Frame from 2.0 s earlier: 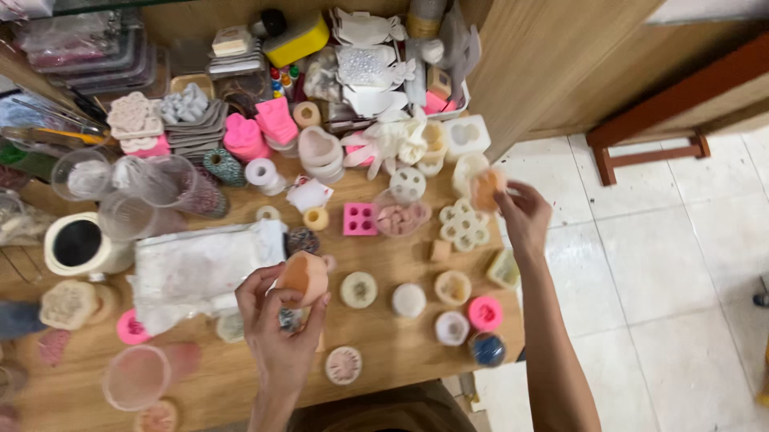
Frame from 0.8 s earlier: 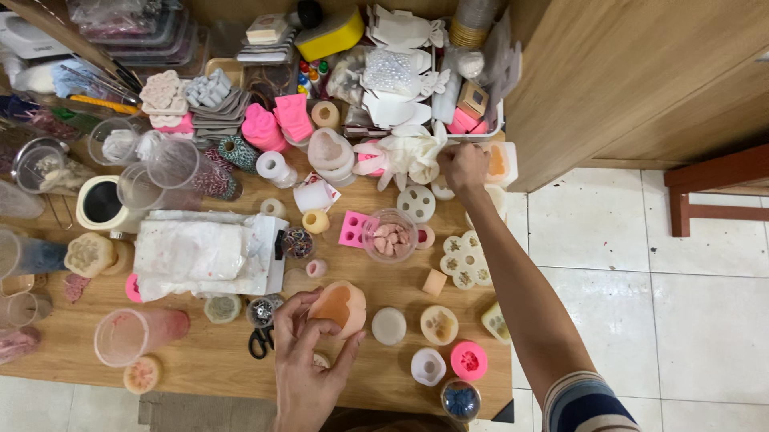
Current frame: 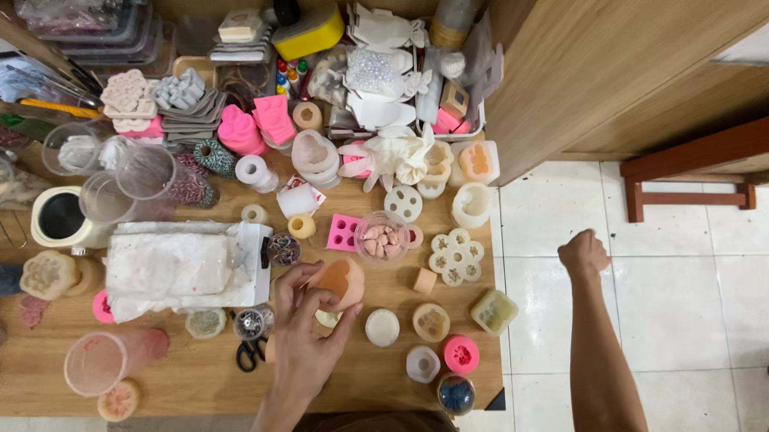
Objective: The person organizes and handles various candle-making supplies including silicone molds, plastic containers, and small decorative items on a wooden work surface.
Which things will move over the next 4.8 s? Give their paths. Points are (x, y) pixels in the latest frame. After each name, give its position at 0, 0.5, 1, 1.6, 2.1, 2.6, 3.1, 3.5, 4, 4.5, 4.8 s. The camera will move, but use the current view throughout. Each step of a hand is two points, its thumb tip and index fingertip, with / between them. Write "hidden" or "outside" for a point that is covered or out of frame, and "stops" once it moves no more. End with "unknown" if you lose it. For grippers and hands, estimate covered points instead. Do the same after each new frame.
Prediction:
large peach silicone mold: (338, 283) (314, 281) (292, 279) (418, 155) (432, 153) (427, 156) stops
bunch of white gloves: (394, 154) (392, 153) (393, 87) (359, 87) stops
cream oval silicone mold: (471, 204) (471, 204) (471, 204) (471, 204) (471, 204) (455, 201) (446, 198) stops
flower-shaped multi-cavity mold: (455, 256) (455, 256) (455, 256) (455, 256) (455, 256) (455, 256) (449, 250) (444, 257) (450, 261) (407, 219) (381, 207)
clear cup of pink wax pieces: (381, 238) (381, 238) (381, 238) (381, 238) (381, 238) (381, 238) (381, 238) (375, 240) (361, 281) (354, 286) (354, 286)
left hand: (356, 307)/(335, 302) (331, 303)/(309, 297) (310, 302)/(286, 298) (415, 167)/(411, 153) (421, 176)/(410, 162) (329, 290)/(322, 282) (344, 300)/(338, 289) (387, 280)/(352, 216) (370, 307)/(349, 251) (343, 251)/(335, 215) (338, 243)/(352, 214)
right hand: (571, 235)/(578, 242) (412, 180)/(425, 149) (419, 78)/(417, 72) (500, 212)/(494, 214) (480, 230)/(493, 219) (462, 205)/(460, 213) (438, 269)/(476, 237) (454, 250)/(470, 237) (472, 257)/(478, 242) (440, 219)/(448, 202) (411, 207)/(420, 189)

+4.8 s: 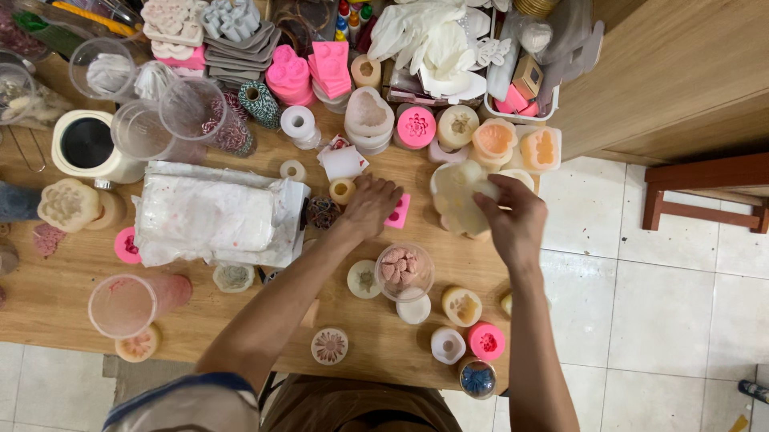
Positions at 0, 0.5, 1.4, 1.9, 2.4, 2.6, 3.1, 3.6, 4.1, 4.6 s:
flower-shaped multi-cavity mold: (463, 198) (399, 177) (396, 184) stops
pink square four-cavity mold: (396, 211) (320, 241) (423, 172) (414, 175) stops
small peach cylindrical mold: (478, 267) (478, 267) (478, 267) (480, 232) (488, 228) (456, 200) (457, 187) stops
pale green square mold: (507, 304) (507, 304) (507, 304) (507, 304) (507, 304) (507, 304) (543, 307) (552, 231) (547, 216) (547, 216)
yellowish round silicone mold: (461, 306) (461, 306) (461, 306) (461, 306) (461, 306) (461, 306) (461, 306) (461, 306) (461, 306) (512, 249)
left hand: (378, 218)/(397, 190) (326, 270)/(310, 217) (417, 192)/(422, 147) (384, 230)/(370, 206) (365, 278)/(357, 257) (364, 283)/(354, 262) (368, 279)/(360, 260) (364, 285)/(356, 264) (360, 289)/(351, 270) (382, 288)/(376, 268)
right hand: (480, 197)/(490, 179) (414, 180)/(420, 155) (511, 270)/(513, 256) (468, 239)/(484, 216) (475, 232)/(492, 215) (442, 205)/(458, 190) (525, 286)/(574, 280) (521, 234)/(563, 209) (490, 270)/(514, 246) (495, 262)/(527, 231)

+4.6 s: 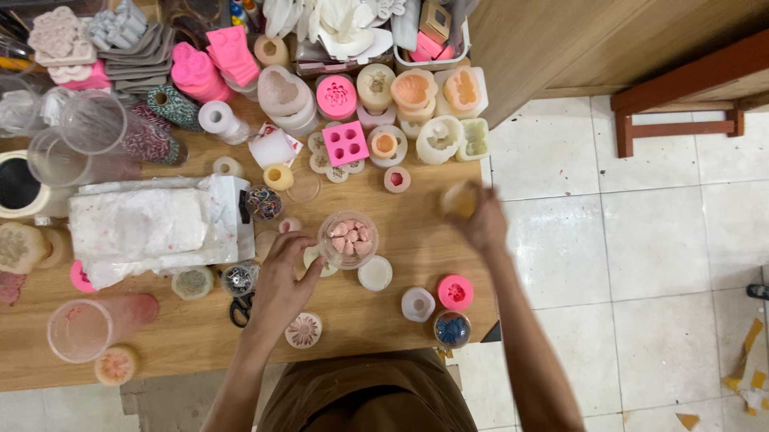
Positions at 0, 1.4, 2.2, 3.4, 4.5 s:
clear cup of pink wax pieces: (348, 239) (348, 239) (348, 239) (478, 218) (482, 210)
yellowish round silicone mold: (459, 200) (482, 132) stops
bright pink round mold: (454, 292) (442, 204) (433, 179) stops
small white faceted mold: (417, 304) (417, 304) (428, 262) (472, 176) (472, 176)
plain white round mold: (375, 272) (375, 272) (375, 272) (375, 272) (347, 134)
left hand: (324, 257)/(315, 240) (301, 268)/(294, 250) (301, 261)/(293, 243) (314, 265)/(308, 256) (352, 158)/(345, 106)
right hand: (449, 218)/(473, 181) (430, 214)/(458, 187) (423, 277)/(440, 246) (454, 239)/(513, 194) (471, 287)/(499, 259)

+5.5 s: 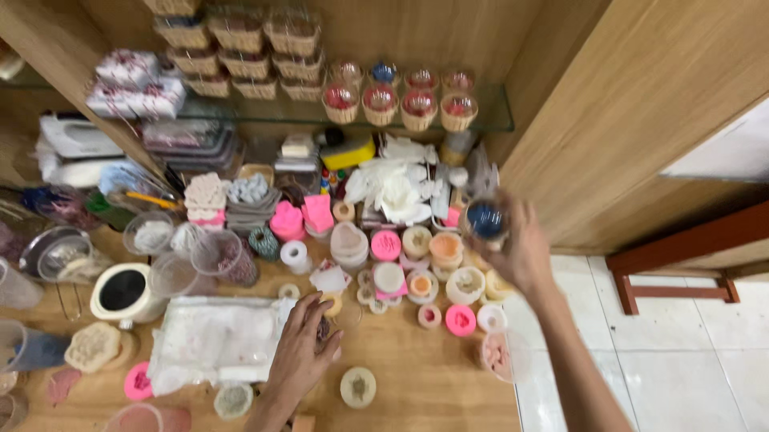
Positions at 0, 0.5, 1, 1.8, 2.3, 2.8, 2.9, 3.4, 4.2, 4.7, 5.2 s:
blue candle in domed basket: (485, 221) (485, 78) (497, 82) hidden hidden hidden hidden hidden hidden hidden hidden
cream round silicone mold: (358, 386) (358, 386) (358, 386) (359, 357) (476, 254) (391, 224) (389, 223) (384, 219) stops
round daisy-pattern mold: outside outside outside outside outside (353, 404) (356, 380) (405, 241) (418, 214) stops
peach cylindrical mold: (304, 424) (304, 424) (304, 424) (304, 424) (304, 424) (304, 424) (304, 424) (304, 424) (304, 424) (382, 376) (464, 326)
left hand: (339, 335)/(326, 304) (355, 263)/(349, 237) (338, 282)/(331, 260) outside/(343, 412) outside/(346, 414) (356, 426)/(346, 381) (363, 401)/(350, 354) (411, 263)/(401, 224) (317, 299)/(302, 306) (295, 385)/(293, 371) (329, 343)/(339, 323)
right hand: (469, 241)/(501, 192) (475, 92)/(502, 61) (515, 94)/(515, 83) (361, 376)/(361, 334) (469, 270)/(490, 237) (393, 239)/(390, 204) (393, 243)/(390, 207) (455, 303)/(466, 290) (426, 316)/(429, 317) (305, 406)/(305, 384) (460, 346)/(471, 314)

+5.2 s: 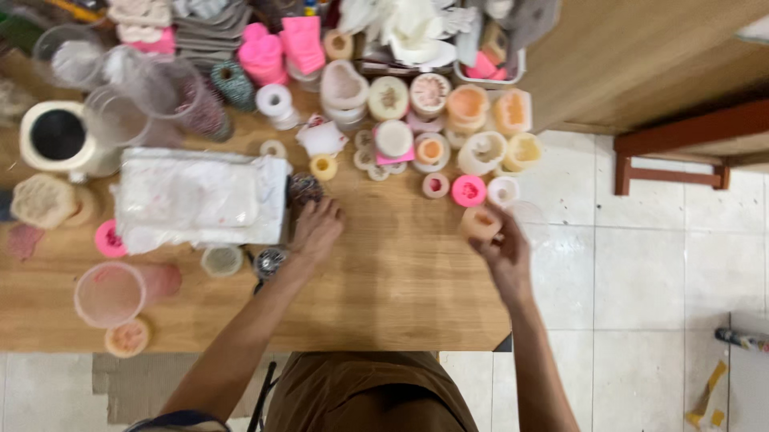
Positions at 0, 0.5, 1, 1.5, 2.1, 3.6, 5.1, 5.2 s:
small peach cylindrical mold: (430, 149) (430, 149) (430, 149) (436, 125) (443, 94) (438, 135) stops
peach cylindrical mold: (481, 223) (471, 136) (485, 143) (525, 168) (436, 139) (430, 144) stops
tiny pale pink mold: (346, 222) (358, 229) hidden hidden hidden (484, 152) stops
small yellow cylindrical mold: (323, 167) (323, 167) (323, 167) (323, 167) (323, 167) (323, 167) (415, 116) (417, 116)
left hand: (327, 232)/(336, 213) (351, 243)/(357, 221) (438, 162)/(429, 149) (425, 151)/(435, 136) (432, 115)/(444, 84) (437, 183)/(423, 157) (309, 197)/(305, 191) (302, 171)/(300, 164)
right hand: (472, 243)/(487, 210) (461, 153)/(478, 120) (475, 161)/(493, 133) (510, 186)/(534, 159) (434, 156)/(447, 126) (497, 181)/(498, 188) (427, 129)/(432, 119) (426, 126)/(430, 116)

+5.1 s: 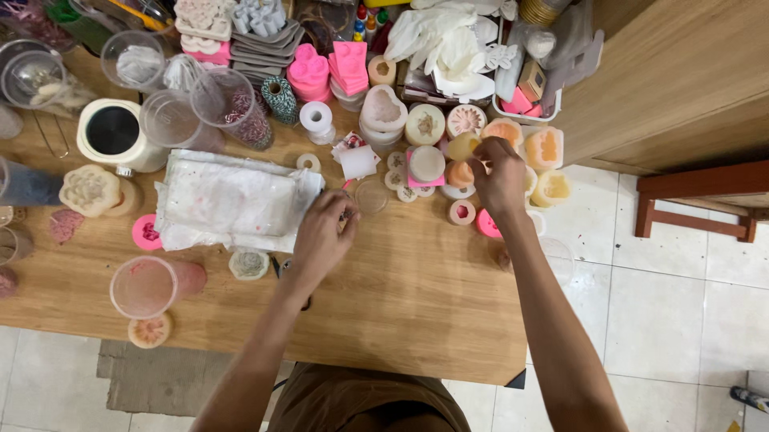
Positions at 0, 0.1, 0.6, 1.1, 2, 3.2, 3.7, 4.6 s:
small cream ring-shaped mold: (308, 163) (308, 163) (350, 148) (407, 128) (438, 116) stops
translucent white cylinder mold: (358, 162) (358, 162) (358, 162) (358, 162) (358, 162) (355, 164) (387, 173) (540, 160)
left hand: (356, 216)/(352, 210) (348, 189)/(347, 183) (320, 157)/(315, 147) (406, 147)/(411, 109) (267, 238)/(265, 229) (264, 258)/(260, 250) (328, 240)/(325, 232) (339, 264)/(337, 256)
right hand: (473, 160)/(479, 151) (470, 156)/(475, 147) (484, 171)/(491, 158) (520, 217)/(523, 209) (421, 217)/(429, 213) (374, 170)/(366, 145) (389, 195)/(401, 163) (538, 182)/(574, 134)

